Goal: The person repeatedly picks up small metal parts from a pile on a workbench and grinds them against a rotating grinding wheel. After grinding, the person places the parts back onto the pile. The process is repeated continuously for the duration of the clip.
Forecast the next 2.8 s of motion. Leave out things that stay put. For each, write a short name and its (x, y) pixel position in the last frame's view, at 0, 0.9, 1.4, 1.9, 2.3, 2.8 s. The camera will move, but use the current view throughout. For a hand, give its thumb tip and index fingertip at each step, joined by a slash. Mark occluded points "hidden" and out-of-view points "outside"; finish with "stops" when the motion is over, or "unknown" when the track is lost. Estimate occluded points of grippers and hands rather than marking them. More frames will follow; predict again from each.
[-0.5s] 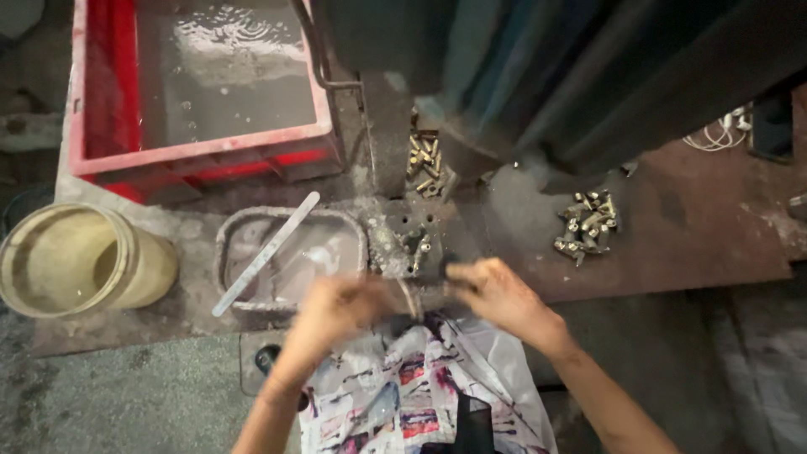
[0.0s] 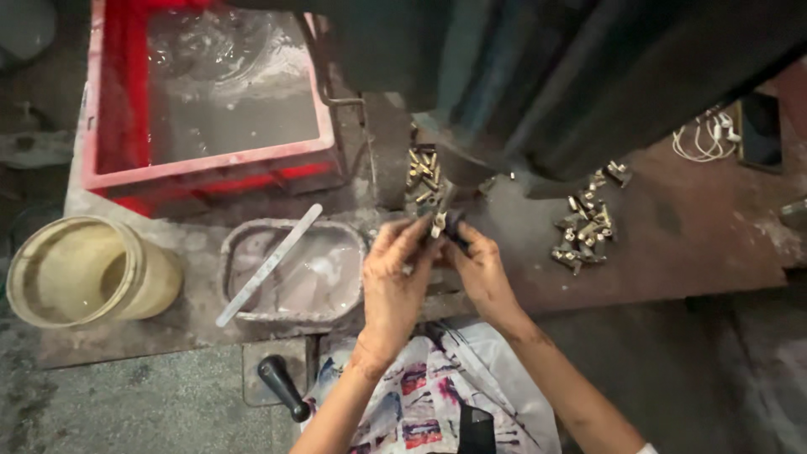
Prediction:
dark metal valve body with brass end: (444, 226) (441, 221) (452, 203) stops
small brass pin: hidden hidden hidden (475, 264) (418, 271) (338, 282)
left hand: (435, 253)/(432, 223) (507, 223)/(512, 200) (471, 315)/(476, 287) (433, 275)/(444, 249) (461, 310)/(466, 302) (347, 305)/(352, 291)
right hand: (443, 248)/(437, 231) (444, 230)/(455, 212) (459, 217)/(442, 210) (458, 215)/(440, 201) (452, 218)/(441, 202) (456, 223)/(444, 213)

